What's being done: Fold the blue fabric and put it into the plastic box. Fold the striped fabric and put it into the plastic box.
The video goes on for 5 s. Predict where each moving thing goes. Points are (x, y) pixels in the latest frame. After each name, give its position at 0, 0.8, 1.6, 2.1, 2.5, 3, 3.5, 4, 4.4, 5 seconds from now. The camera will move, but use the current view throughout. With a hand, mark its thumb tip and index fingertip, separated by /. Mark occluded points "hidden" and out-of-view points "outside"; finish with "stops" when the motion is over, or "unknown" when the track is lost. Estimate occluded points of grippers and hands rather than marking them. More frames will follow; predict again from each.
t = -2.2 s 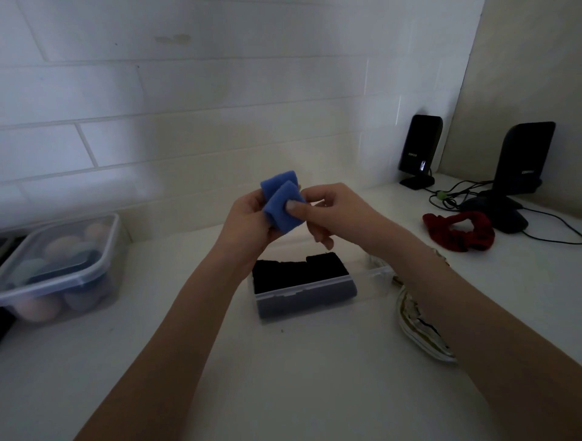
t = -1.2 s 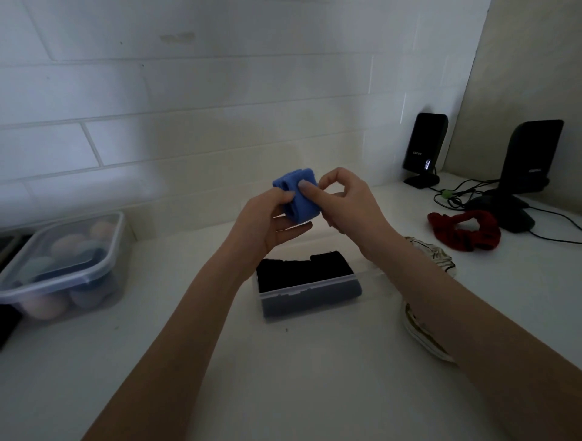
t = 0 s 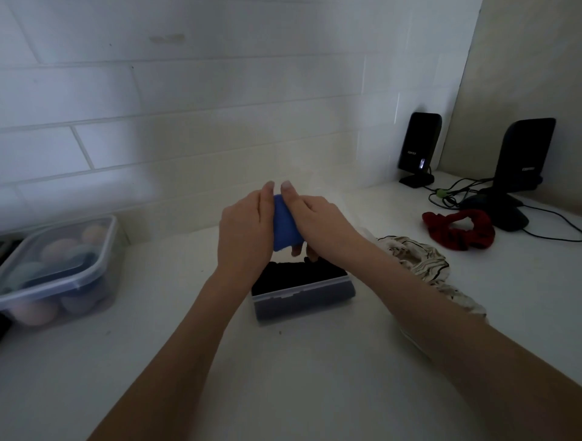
blue fabric band: (285, 223) (317, 210) (364, 273) (358, 263) (361, 270) (360, 273) (363, 266) stops
cream striped fabric headband: (432, 277) (432, 277) (432, 277) (432, 277) (432, 277) (432, 277) (436, 302) (405, 257) (341, 194) (309, 212)
left hand: (268, 182)/(273, 218) (293, 186)/(290, 205) (333, 261)/(335, 259) (329, 265)/(330, 262) (330, 266)/(330, 264) (330, 265)/(330, 263) (325, 243)/(320, 253) (327, 233)/(323, 228) (331, 213)/(324, 187) (316, 208)/(317, 203)
right hand: (281, 181)/(280, 222) (315, 191)/(303, 188) (355, 261)/(351, 252) (366, 239)/(349, 231) (364, 260)/(349, 247) (356, 268)/(344, 257) (391, 246)/(382, 234) (365, 187)/(376, 191) (318, 137)/(314, 166) (334, 150)/(341, 154)

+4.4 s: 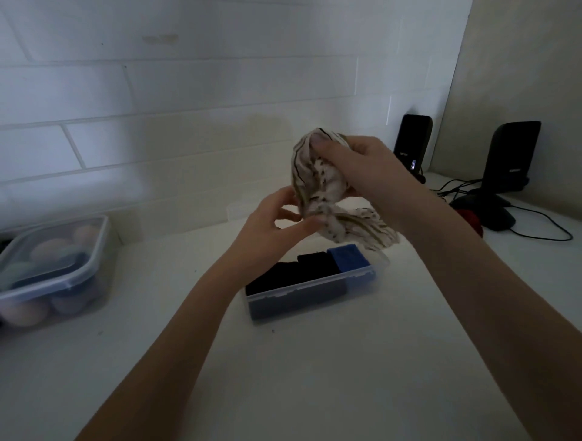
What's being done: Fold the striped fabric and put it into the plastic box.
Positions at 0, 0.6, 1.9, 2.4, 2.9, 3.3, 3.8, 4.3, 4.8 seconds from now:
cream striped fabric headband: (329, 193) (300, 210) (297, 202) (297, 202) (299, 212) (284, 235) (297, 203) (296, 229) (291, 250)
left hand: (323, 213)/(316, 187) (308, 207)/(309, 203) (292, 213)/(309, 198) (295, 198)/(309, 182) (278, 233)/(290, 222) (294, 209)/(288, 226) (267, 192)/(277, 192) (286, 244)/(290, 217) (277, 277)/(294, 238)
right hand: (311, 137)/(307, 167) (326, 150)/(333, 155) (294, 204)/(289, 177) (300, 196)/(289, 179) (314, 170)/(315, 156) (277, 196)/(266, 215) (308, 174)/(320, 181) (309, 219)/(301, 209) (309, 235)/(306, 223)

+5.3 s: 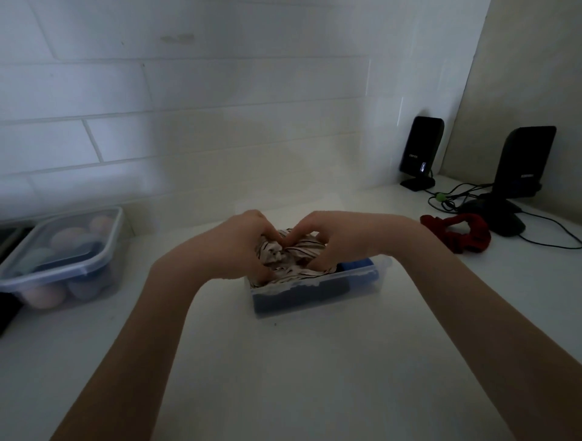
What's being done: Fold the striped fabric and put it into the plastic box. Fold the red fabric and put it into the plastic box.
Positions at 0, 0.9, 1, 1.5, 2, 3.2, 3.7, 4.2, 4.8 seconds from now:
cream striped fabric headband: (291, 258) (294, 271) (293, 272) (295, 276) (295, 278) (297, 273) (298, 273) (295, 284) (293, 289)
red fabric scrunchie: (457, 233) (457, 233) (457, 233) (457, 233) (457, 233) (459, 227) (433, 231) (428, 231) (425, 232)
left hand: (274, 275)/(288, 241) (274, 265)/(274, 258) (283, 271)/(273, 265) (270, 272)/(289, 254) (281, 283)/(285, 262) (273, 281)/(286, 265) (289, 267)/(309, 269) (296, 274)/(317, 296) (295, 283)/(312, 305)
right hand: (307, 266)/(277, 247) (312, 279)/(301, 252) (313, 279)/(301, 253) (317, 281)/(297, 257) (313, 276)/(293, 253) (427, 239)/(428, 218) (407, 243)/(416, 229) (409, 242)/(408, 235) (410, 241)/(406, 233)

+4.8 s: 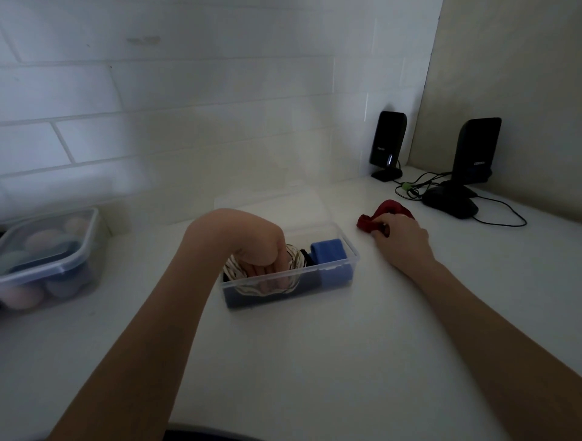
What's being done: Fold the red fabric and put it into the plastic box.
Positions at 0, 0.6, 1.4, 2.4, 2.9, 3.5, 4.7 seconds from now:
red fabric scrunchie: (386, 216) (355, 211) (310, 197) (317, 217) (315, 231) (317, 252) (319, 250)
left hand: (267, 269)/(284, 288) (288, 237)/(287, 239) (299, 176)/(307, 172) (324, 238)/(335, 194) (300, 230)/(317, 223) (329, 259)/(323, 249) (310, 249)/(314, 239)
right hand: (377, 227)/(373, 220) (363, 194)/(357, 196) (332, 188)/(323, 186) (328, 206)/(319, 202) (326, 223)/(320, 216) (318, 239)/(313, 237) (328, 248)/(316, 237)

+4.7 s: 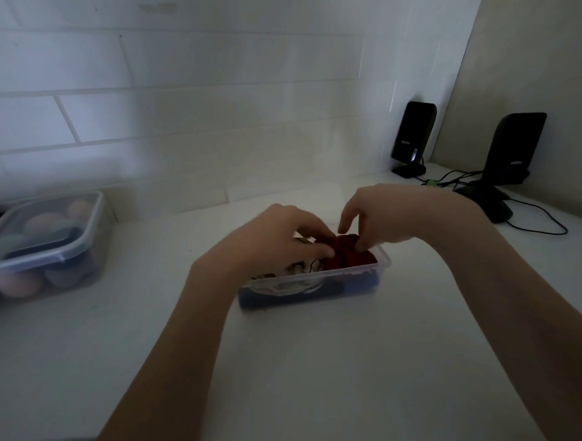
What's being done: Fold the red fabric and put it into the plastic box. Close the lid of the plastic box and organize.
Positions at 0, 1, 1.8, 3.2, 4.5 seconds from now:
cream striped fabric headband: (291, 275) (286, 266) (281, 263) (281, 263) hidden
clear plastic box with hinged lid: (311, 275) (311, 275) (308, 266) (305, 268) (173, 217)
left hand: (334, 249)/(338, 239) (264, 265)/(264, 242) (255, 236)/(246, 227) (288, 282)/(283, 232) (214, 237)/(178, 190)
right hand: (352, 249)/(337, 235) (299, 269)/(282, 244) (343, 218)/(344, 194) (349, 241)/(334, 238) (214, 211)/(205, 195)

